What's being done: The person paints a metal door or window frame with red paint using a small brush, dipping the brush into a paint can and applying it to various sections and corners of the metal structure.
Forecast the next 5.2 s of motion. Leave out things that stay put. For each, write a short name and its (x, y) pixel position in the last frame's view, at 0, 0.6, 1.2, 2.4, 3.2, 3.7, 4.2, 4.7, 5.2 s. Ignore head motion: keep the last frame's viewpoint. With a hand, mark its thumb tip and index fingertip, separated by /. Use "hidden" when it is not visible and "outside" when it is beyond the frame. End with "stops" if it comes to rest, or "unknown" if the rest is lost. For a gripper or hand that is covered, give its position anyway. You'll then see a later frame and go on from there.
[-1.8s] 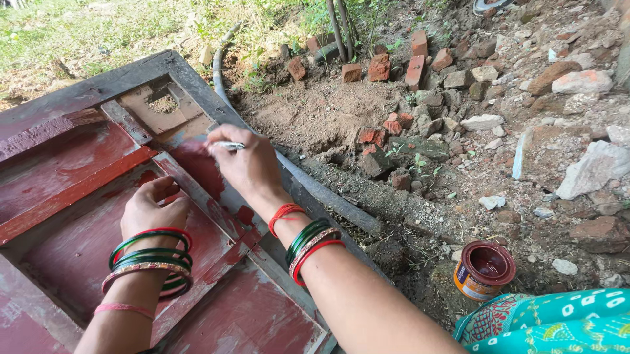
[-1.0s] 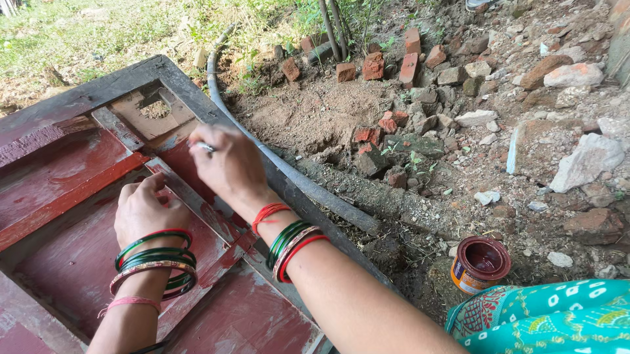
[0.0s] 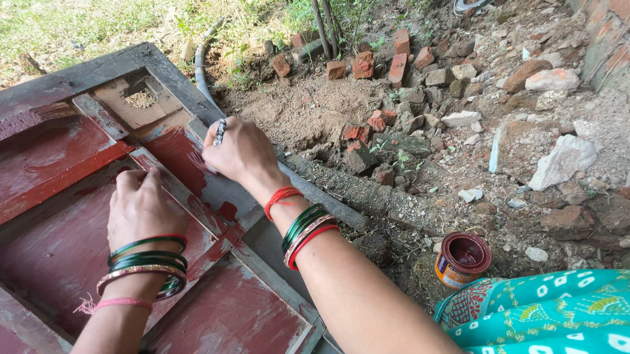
small paintbrush: (217, 144) (217, 134) (210, 135) (226, 171) (242, 163) (250, 183) (244, 183) (235, 170) (212, 164)
left hand: (163, 199)/(158, 171) (172, 207)/(161, 177) (173, 210)/(160, 177) (175, 227)/(165, 180) (191, 225)/(170, 188) (189, 226)/(174, 190) (191, 230)/(178, 193) (199, 241)/(184, 197) (205, 239)/(189, 193)
right hand: (214, 134)/(220, 149) (216, 130)/(222, 131) (202, 127)/(213, 134) (217, 165)/(213, 162) (238, 164)/(236, 159) (246, 178)/(245, 178) (233, 183)/(230, 178) (223, 172)/(224, 168) (202, 162)/(195, 153)

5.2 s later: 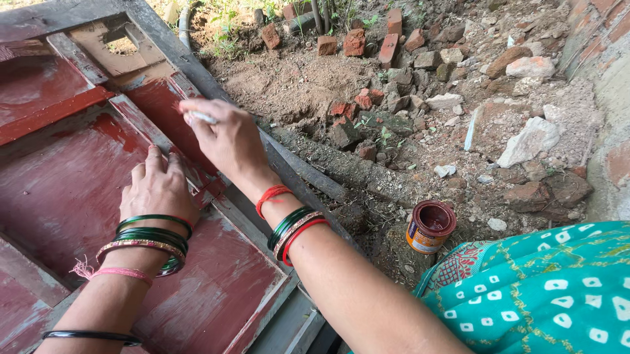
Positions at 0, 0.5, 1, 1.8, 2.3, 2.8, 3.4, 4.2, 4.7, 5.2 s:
small paintbrush: (198, 117) (209, 110) (204, 114) (214, 135) (212, 132) (214, 144) (216, 141) (233, 143) (226, 138) (228, 140)
left hand: (187, 195)/(173, 148) (183, 198)/(170, 155) (185, 201)/(173, 167) (176, 188)/(173, 156) (180, 193)/(173, 157) (176, 190)/(173, 160) stops
right hand: (188, 114)/(180, 103) (198, 109)/(196, 108) (194, 116)/(190, 116) (209, 135)/(207, 147) (206, 133)/(199, 136) (210, 139)/(215, 153) (210, 135)/(216, 144) (231, 136)/(227, 138) (216, 135)/(213, 137) (215, 135)/(213, 138)

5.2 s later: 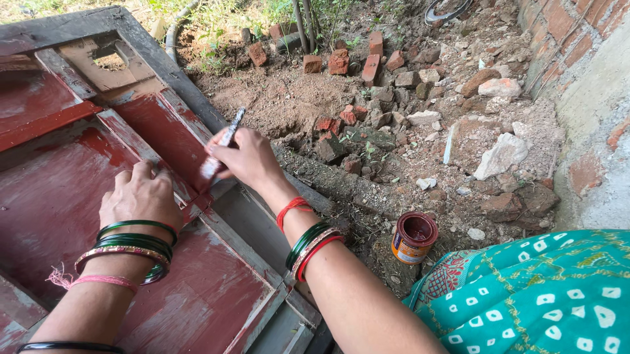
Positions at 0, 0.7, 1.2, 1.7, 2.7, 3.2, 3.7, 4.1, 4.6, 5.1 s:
small paintbrush: (220, 149) (222, 132) (220, 140) (231, 149) (220, 148) (225, 145) (216, 151) (208, 139) (223, 148) (231, 153)
left hand: (167, 201)/(165, 172) (167, 198)/(166, 171) (169, 201)/(166, 172) (172, 209)/(171, 191) (178, 209)/(184, 192) (187, 212)/(176, 194) (183, 200)/(142, 177) (178, 209)/(162, 194) (178, 211)/(164, 189) (178, 219)/(170, 199)
right hand: (208, 145)/(205, 148) (216, 130)/(216, 131) (217, 141)/(214, 144) (226, 141)/(224, 143) (216, 142)/(216, 145) (220, 147)/(222, 144) (206, 148)/(208, 149) (204, 149)/(209, 146) (218, 145)/(216, 147) (225, 143)/(224, 146)

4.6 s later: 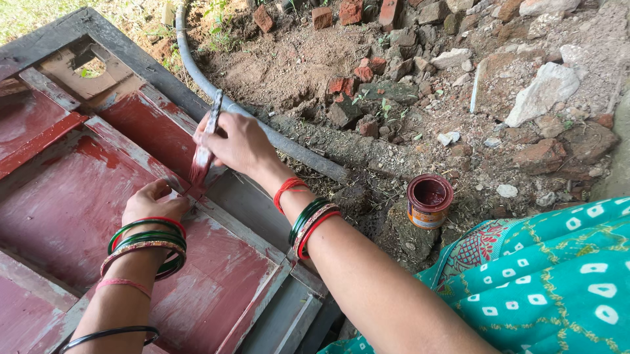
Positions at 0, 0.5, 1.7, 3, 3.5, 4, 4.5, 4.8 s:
small paintbrush: (208, 138) (217, 141) (218, 133) (203, 130) (206, 123) (212, 130) (202, 133) (199, 132)
left hand: (183, 202)/(170, 183) (186, 209)/(178, 191) (176, 205)/(173, 181) (185, 211)/(188, 195) (185, 209)/(186, 190) (184, 209)/(186, 193) (184, 212)/(184, 189) (185, 209)/(183, 184)
right hand: (201, 135)/(201, 137) (208, 132)/(210, 135) (211, 132)/(215, 133) (198, 128)/(198, 130) (200, 124)/(202, 127) (203, 129)/(204, 136) (192, 130)/(190, 132) (194, 133)/(195, 134)

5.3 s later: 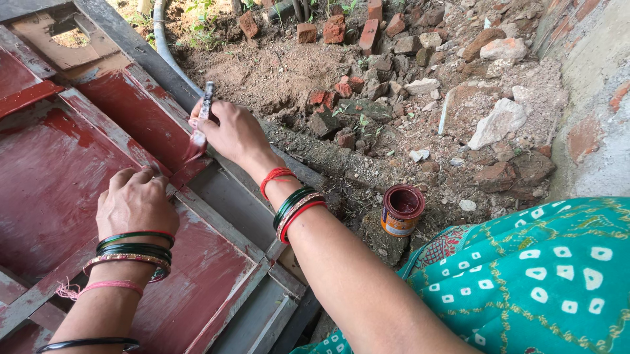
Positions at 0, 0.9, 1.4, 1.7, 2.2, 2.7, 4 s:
small paintbrush: (202, 120) (179, 118) (165, 134) (148, 114) (161, 132) (139, 114) (160, 136)
left hand: (163, 198)/(165, 178) (161, 195)/(167, 177) (138, 203)/(141, 181) (127, 211)/(130, 189) (130, 211)/(131, 189) stops
right hand: (195, 116)/(194, 116) (169, 114)/(174, 115) (158, 124)/(165, 124) (137, 111)/(140, 115) (149, 131)/(155, 136) (131, 111)/(130, 110) (155, 137)/(157, 142)

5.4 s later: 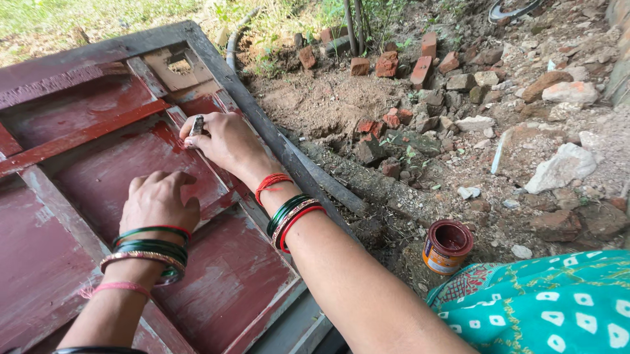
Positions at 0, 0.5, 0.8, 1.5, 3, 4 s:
small paintbrush: (194, 131) (195, 129) (212, 137) (200, 131) (196, 161) (207, 145)
left hand: (191, 202)/(192, 180) (186, 194)/(186, 174) (186, 194)/(183, 173) (192, 195)/(188, 171) (161, 228)/(153, 219) (162, 232)/(154, 215)
right hand: (184, 139)/(182, 134) (183, 131)/(177, 122) (206, 138)/(201, 142) (189, 136)/(185, 131) (192, 161)/(201, 171) (202, 144)/(211, 157)

